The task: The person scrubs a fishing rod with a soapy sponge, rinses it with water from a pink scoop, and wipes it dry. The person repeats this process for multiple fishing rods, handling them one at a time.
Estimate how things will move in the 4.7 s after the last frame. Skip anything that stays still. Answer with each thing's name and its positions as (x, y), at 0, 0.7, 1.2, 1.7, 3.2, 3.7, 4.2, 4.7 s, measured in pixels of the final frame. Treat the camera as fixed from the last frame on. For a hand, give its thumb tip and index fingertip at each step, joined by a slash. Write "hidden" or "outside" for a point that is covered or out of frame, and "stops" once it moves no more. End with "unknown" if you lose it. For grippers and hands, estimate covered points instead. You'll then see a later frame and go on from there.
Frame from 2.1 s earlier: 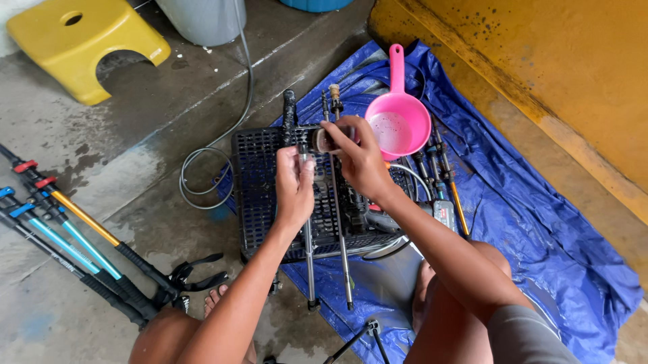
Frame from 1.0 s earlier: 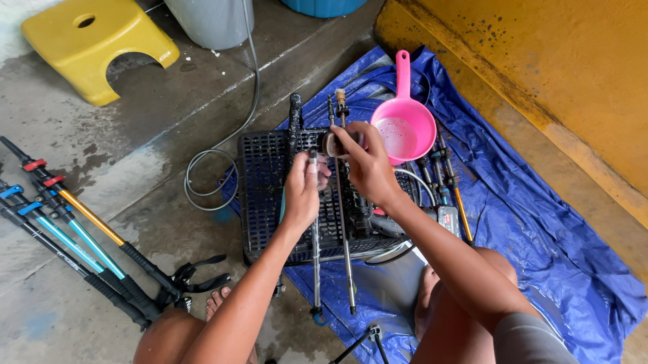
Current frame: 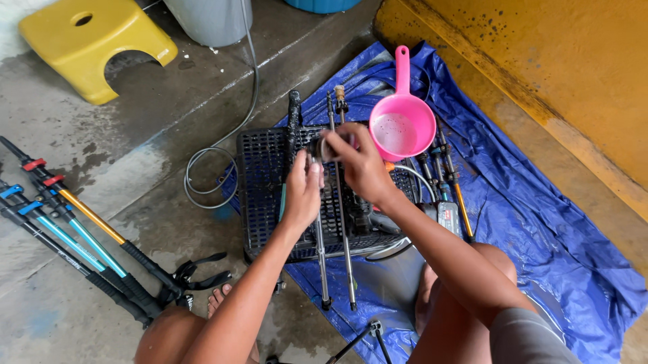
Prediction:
left hand: (311, 165)/(320, 158) (313, 160)/(320, 157) (311, 162)/(321, 151) (310, 162)/(322, 151) (329, 172)/(326, 163) (326, 171)/(330, 164) (329, 168)/(320, 157) (327, 174)/(319, 151)
right hand: (344, 145)/(321, 133) (343, 149)/(318, 137) (344, 147)/(324, 132) (344, 149)/(323, 137) (344, 154)/(322, 137) (344, 150)/(335, 125) (332, 153)/(328, 124) (318, 167)/(322, 127)

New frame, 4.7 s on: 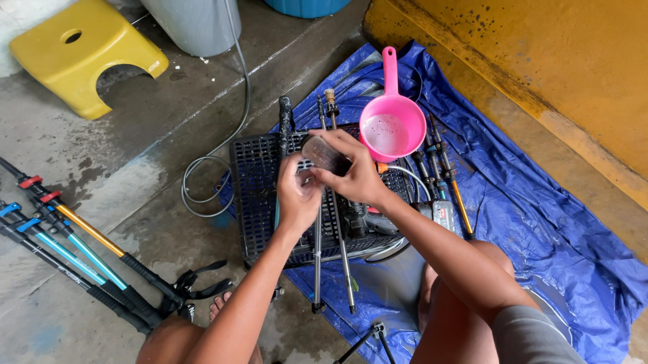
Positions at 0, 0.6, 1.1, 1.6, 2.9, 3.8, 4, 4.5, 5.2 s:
silver pole section with blue clamp: (318, 233) (320, 209) (316, 215) (317, 202) (325, 208) (309, 180) (316, 198) (314, 191) (327, 197)
scrub brush: (325, 156) (323, 150) (330, 139) (324, 140) (333, 131) (310, 156) (325, 130) (313, 153) (331, 125)
left hand: (320, 177)/(311, 154) (324, 181)/(330, 174) (319, 173)/(334, 169) (315, 173)/(318, 166) (329, 187)/(327, 170) (310, 173)/(308, 156) (315, 177)/(322, 164) (313, 176)/(318, 165) (328, 182)/(337, 178)
right hand: (309, 170)/(311, 130) (314, 164)/(313, 126) (322, 153)/(327, 111) (318, 154)/(319, 116) (330, 144)/(322, 124) (316, 169)/(299, 161) (328, 145)/(315, 133) (324, 165)/(300, 158) (333, 142)/(318, 124)

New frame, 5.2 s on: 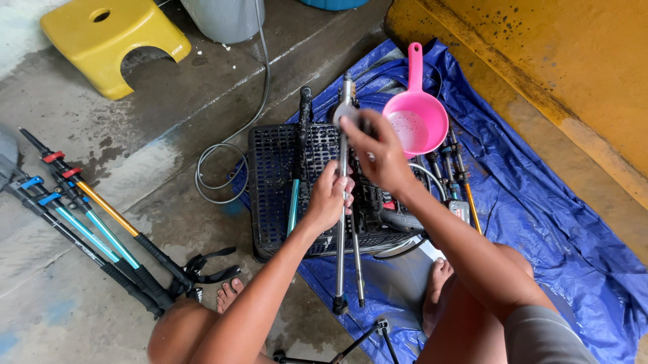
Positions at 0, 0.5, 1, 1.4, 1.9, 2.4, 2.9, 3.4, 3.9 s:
silver pole section with blue clamp: (342, 192) (332, 187) (326, 190) (315, 172) (320, 164) (331, 151) (333, 179) (327, 176) (334, 191)
scrub brush: (352, 120) (334, 142) (404, 127) (395, 131) (404, 120) (402, 100) (338, 136) (329, 151) (346, 125)
left hand: (345, 177)/(353, 174) (331, 170)/(337, 159) (326, 168)/(333, 162) (322, 168)/(322, 157) (320, 162)/(328, 152) (333, 163)/(337, 150) (334, 174)/(341, 163) (327, 167)/(335, 159) (339, 177)/(344, 160)
right hand: (353, 137)/(340, 118) (350, 142)/(333, 128) (405, 128)/(408, 126) (399, 128)/(400, 133) (400, 117)/(414, 108) (419, 96)/(417, 89) (337, 154)/(326, 127) (333, 167)/(318, 144) (350, 143)/(339, 114)

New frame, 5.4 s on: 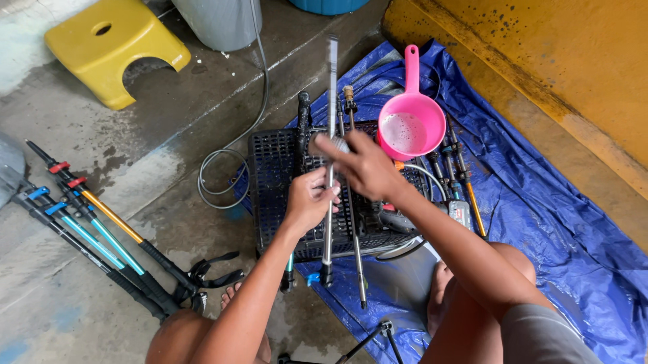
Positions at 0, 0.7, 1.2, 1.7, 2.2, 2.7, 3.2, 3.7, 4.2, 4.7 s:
silver pole section with blue clamp: (330, 164) (331, 162) (337, 166) (325, 157) (335, 164) (331, 163) (336, 153) (327, 149) (340, 141) (335, 150)
scrub brush: (330, 147) (331, 141) (333, 143) (324, 157) (339, 136) (341, 143) (336, 132) (323, 158) (337, 140) (369, 120)
left hand: (339, 189)/(333, 168) (343, 188)/(334, 167) (349, 190)/(341, 167) (338, 184)/(330, 167) (344, 186)/(334, 166) (344, 190)/(327, 161) (339, 192)/(340, 179) (340, 193)/(337, 180) (309, 173)/(317, 162) (322, 167)/(320, 162)
right hand: (333, 165)/(317, 139) (337, 160)/(322, 134) (337, 161)/(323, 135) (330, 172)/(314, 149) (339, 150)/(331, 120) (327, 156)/(331, 123) (335, 146)/(329, 117) (328, 171)/(315, 145) (340, 155)/(334, 127) (363, 135)/(363, 109)

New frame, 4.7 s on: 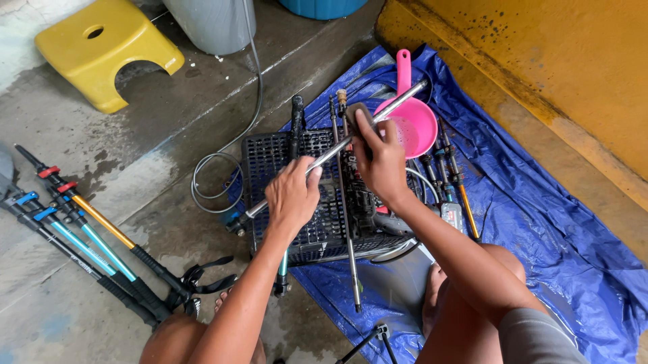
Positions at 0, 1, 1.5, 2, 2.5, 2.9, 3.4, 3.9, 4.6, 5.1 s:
silver pole section with blue clamp: (329, 154) (319, 161) (314, 161) (313, 165) (311, 162) (303, 163) (301, 164) (302, 163) (301, 169) (303, 164)
scrub brush: (362, 124) (358, 134) (346, 142) (335, 149) (356, 142) (361, 145) (328, 161) (337, 150) (338, 155) (353, 147)
left hand: (316, 171)/(315, 166) (308, 171)/(312, 164) (304, 169)/(309, 162) (306, 172)/(308, 167) (312, 167)/(309, 160) (305, 167)/(302, 164) (299, 167)/(298, 166) (300, 169)/(300, 166) (305, 169)/(303, 170) (307, 164)/(305, 166)
right hand: (357, 140)/(357, 113) (349, 148)/(347, 118) (342, 160)/(335, 128) (337, 167)/(326, 130) (358, 162)/(349, 126) (354, 157)/(357, 124) (324, 178)/(317, 145) (333, 164)/(329, 134) (335, 170)/(328, 140) (347, 158)/(340, 129)

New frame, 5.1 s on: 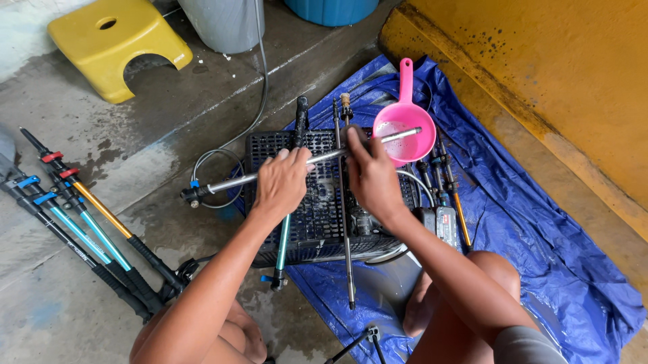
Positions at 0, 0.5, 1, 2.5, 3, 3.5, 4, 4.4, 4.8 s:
silver pole section with blue clamp: (306, 162) (318, 162) (337, 153) (324, 153) (322, 165) (320, 160) (303, 166) (316, 197) (322, 198)
scrub brush: (355, 147) (343, 151) (378, 138) (378, 131) (334, 162) (353, 154) (332, 176) (393, 130) (395, 131)
left hand: (309, 162)/(308, 165) (316, 168)/(313, 162) (309, 164)/(303, 163) (305, 156)/(292, 169) (302, 154)/(288, 181) (299, 144)/(290, 154) (297, 150)/(288, 139) (320, 169)/(315, 151) (322, 171)/(329, 155)
right hand: (349, 157)/(344, 129) (338, 166)/(328, 135) (366, 150)/(365, 120) (370, 144)/(365, 116) (332, 175)/(315, 152) (359, 170)/(347, 135) (321, 192)/(325, 156) (390, 133)/(400, 137) (395, 133)/(407, 129)

